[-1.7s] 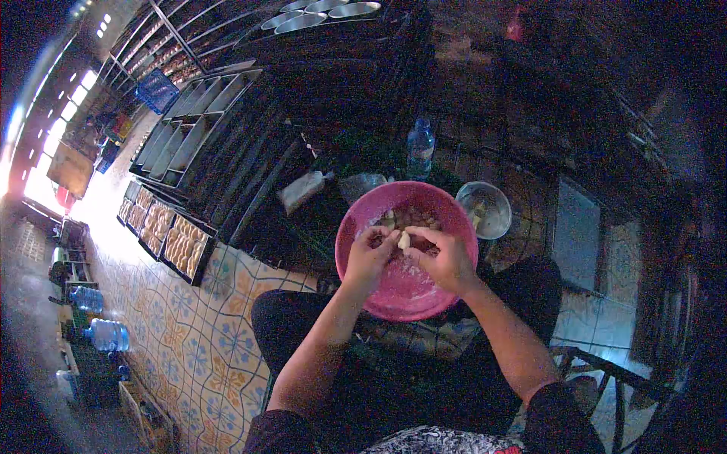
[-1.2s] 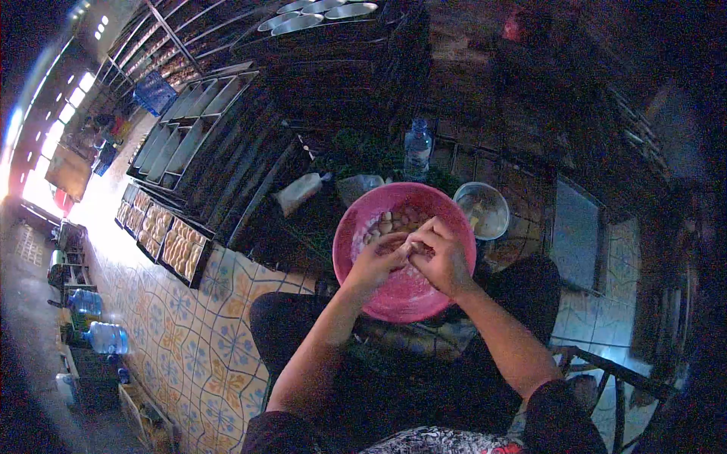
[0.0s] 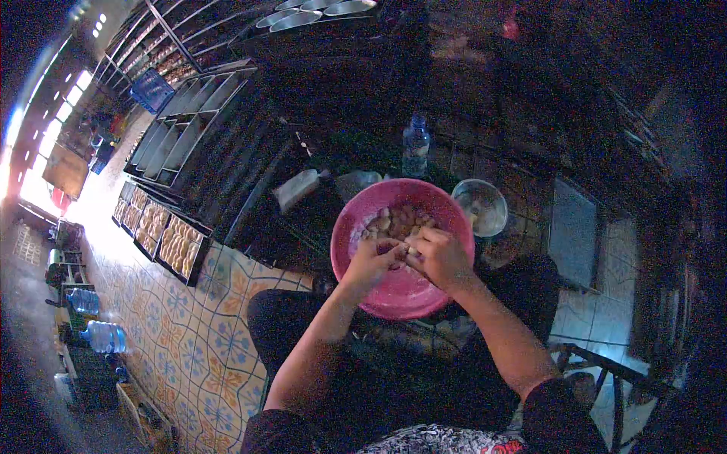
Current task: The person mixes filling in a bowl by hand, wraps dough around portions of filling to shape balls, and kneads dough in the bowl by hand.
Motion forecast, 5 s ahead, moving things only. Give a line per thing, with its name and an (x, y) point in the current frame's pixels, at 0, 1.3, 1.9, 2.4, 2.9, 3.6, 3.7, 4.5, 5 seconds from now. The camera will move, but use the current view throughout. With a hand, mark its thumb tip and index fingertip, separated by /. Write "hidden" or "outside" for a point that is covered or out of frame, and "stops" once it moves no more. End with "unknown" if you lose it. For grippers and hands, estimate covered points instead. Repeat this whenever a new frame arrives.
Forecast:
small dough piece: (407, 247) (401, 242) (400, 241) (404, 243) (408, 245) (447, 213) hidden hidden hidden
left hand: (406, 245)/(406, 244) (396, 235)/(400, 240) (402, 241)/(408, 237) (403, 237)/(402, 232) (404, 245)/(403, 247) (383, 243)/(386, 234) (383, 242)/(390, 223) (379, 243)/(379, 230) (368, 239)/(369, 234)
right hand: (408, 254)/(413, 244) (405, 251)/(406, 238) (406, 258)/(406, 238) (408, 251)/(410, 236) (414, 246)/(411, 237) (441, 212)/(432, 221) (430, 218)/(427, 214) (433, 209)/(447, 210) (426, 241)/(427, 229)

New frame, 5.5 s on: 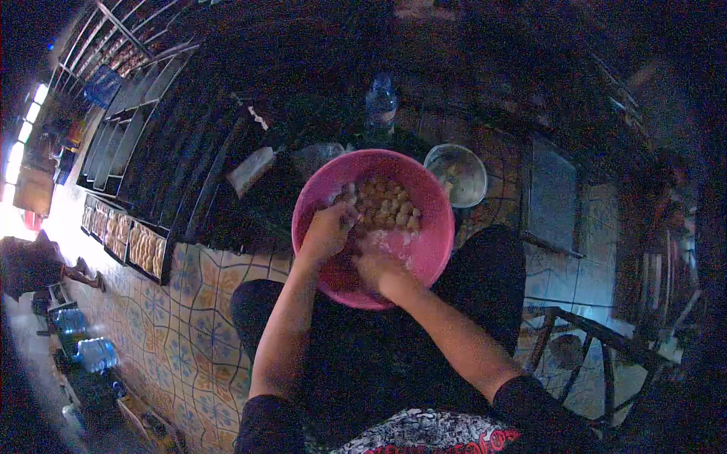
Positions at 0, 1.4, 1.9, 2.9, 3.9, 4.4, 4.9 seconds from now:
pink plastic bowl: (373, 228) (373, 228) (373, 228) (373, 228) (369, 246) (363, 228) (390, 248)
pale dough mass: (383, 205) (374, 205) (364, 212) (371, 215) (376, 207) (357, 223) (353, 208)
left hand: (353, 214)/(354, 211) (354, 225)/(347, 196) (357, 230)/(351, 207) (367, 223)/(365, 198) (371, 205)/(377, 204) (377, 239)/(356, 199) (356, 198)/(349, 196)
right hand: (359, 259)/(360, 259) (380, 232)/(407, 193) (379, 226)/(390, 186) (404, 227)/(391, 214) (422, 206)/(424, 198) (417, 208)/(420, 194) (392, 223)/(390, 220)

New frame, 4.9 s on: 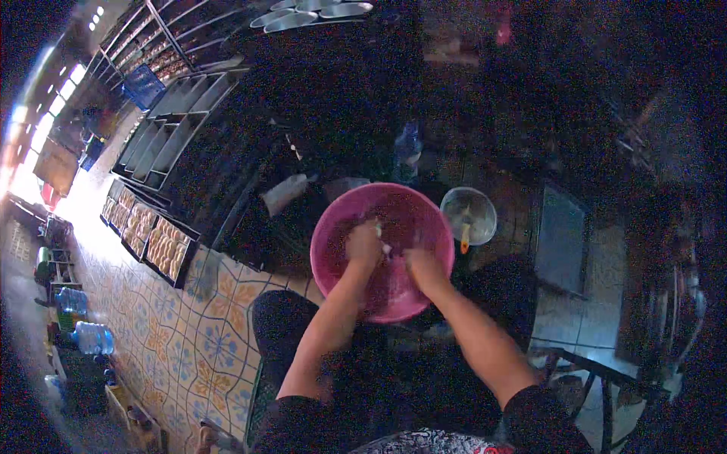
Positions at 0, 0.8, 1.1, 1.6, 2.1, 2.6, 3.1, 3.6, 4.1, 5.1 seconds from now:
pale dough mass: (376, 235) (394, 253) (388, 246) (390, 261) (396, 245) (388, 257) (396, 262) (404, 268) (407, 251) (403, 246)
left hand: (378, 229)/(371, 226) (377, 225)/(388, 235) (370, 227)/(383, 226) (362, 234)/(386, 237) (399, 244)/(366, 231) (374, 228)/(386, 241) (387, 233)/(399, 243) (376, 225)/(412, 246) (426, 265)/(407, 235) (397, 263)/(394, 244)
right hand: (408, 254)/(406, 251) (394, 221)/(396, 235) (386, 226)/(388, 221) (380, 240)/(385, 248) (412, 232)/(401, 235) (394, 256)/(391, 241) (391, 284)/(393, 234) (409, 269)/(403, 269) (415, 233)/(411, 242) (404, 261)/(424, 234)

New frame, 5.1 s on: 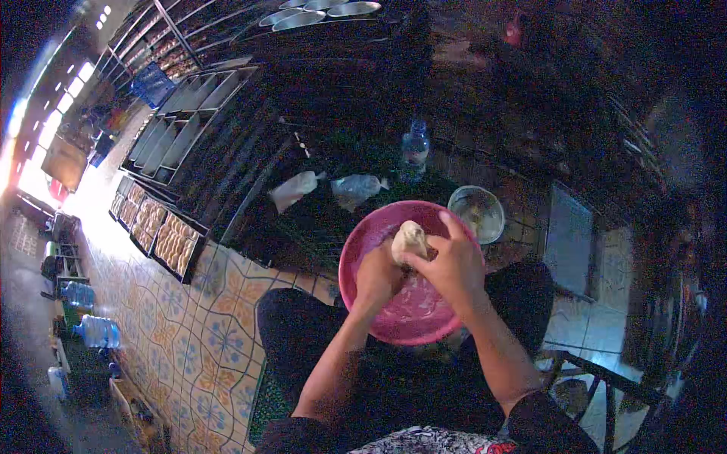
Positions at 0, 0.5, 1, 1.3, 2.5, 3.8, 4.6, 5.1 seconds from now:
pale dough mass: (409, 243) (404, 267) (418, 247) (399, 246) (407, 248) (395, 263) (404, 253) (403, 247)
left hand: (403, 260)/(401, 241) (400, 279)/(404, 264) (414, 248)/(410, 235) (414, 251)/(380, 223) (408, 261)/(407, 240) (372, 235)/(392, 243) (414, 246)/(376, 226) (406, 233)/(402, 234)
right hand: (409, 258)/(430, 231) (416, 277)/(405, 249) (419, 250)/(417, 240) (412, 250)/(410, 231) (406, 255)/(408, 240) (394, 255)/(400, 240) (436, 222)/(416, 237) (421, 225)/(423, 222)

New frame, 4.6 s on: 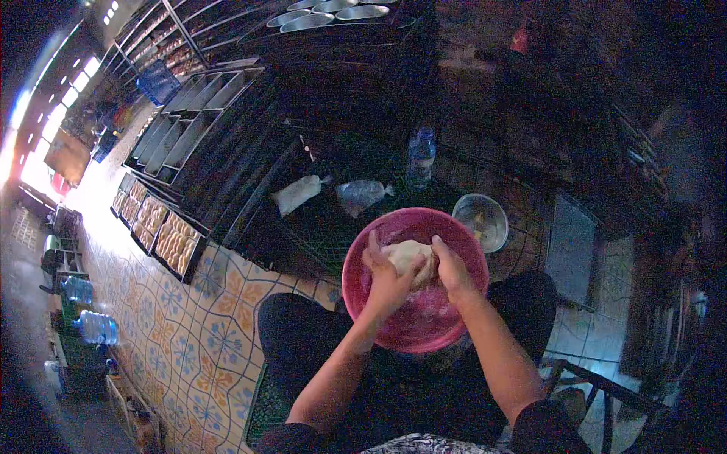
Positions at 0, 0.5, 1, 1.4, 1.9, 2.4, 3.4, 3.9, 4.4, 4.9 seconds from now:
pale dough mass: (409, 261) (408, 256) (405, 261) (411, 266) (407, 247) (392, 267) (415, 262) (417, 258) (411, 267) (412, 261)
left hand: (419, 254)/(382, 233) (411, 241)/(407, 242) (387, 245)/(405, 250) (377, 231)/(410, 239) (388, 242)/(401, 236) (385, 249)/(384, 252) (389, 236)/(409, 242) (432, 275)/(406, 233) (406, 274)/(399, 260) (411, 278)/(409, 245)
right hand: (442, 231)/(421, 246) (428, 234)/(430, 231) (412, 243)/(417, 248) (429, 231)/(406, 248) (430, 241)/(419, 239) (405, 279)/(400, 237) (409, 270)/(408, 260) (432, 239)/(414, 247) (430, 280)/(430, 227) (417, 267)/(421, 250)

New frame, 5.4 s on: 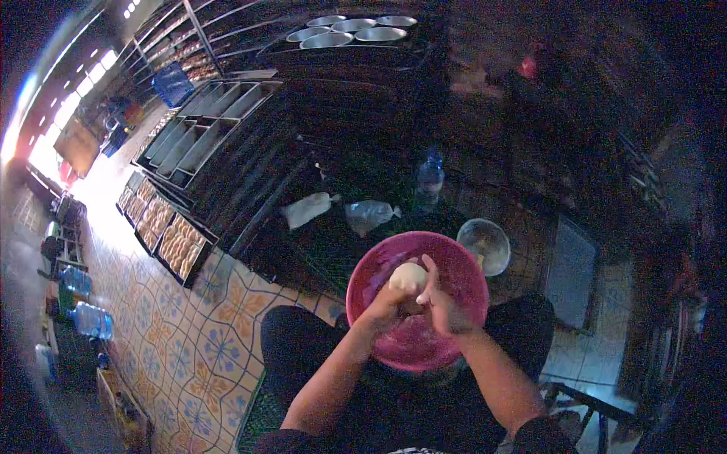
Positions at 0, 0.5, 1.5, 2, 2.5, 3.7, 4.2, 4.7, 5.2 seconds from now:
pale dough mass: (408, 279) (407, 281) (417, 291) (404, 292) (413, 291) (404, 314) (425, 313) (414, 306) (430, 306)
left hand: (414, 283)/(417, 264) (422, 291)/(419, 280) (437, 287)/(428, 263) (385, 258)/(398, 270) (393, 256)/(407, 263) (411, 324)/(409, 317) (420, 318)/(421, 286) (414, 316)/(408, 305) (416, 292)/(423, 279)
right hand: (418, 287)/(422, 255) (429, 297)/(404, 273) (415, 313)/(422, 273) (403, 282)/(412, 274) (430, 257)/(413, 271) (412, 301)/(412, 299) (419, 322)/(422, 299) (427, 306)/(422, 288) (419, 319)/(429, 324)

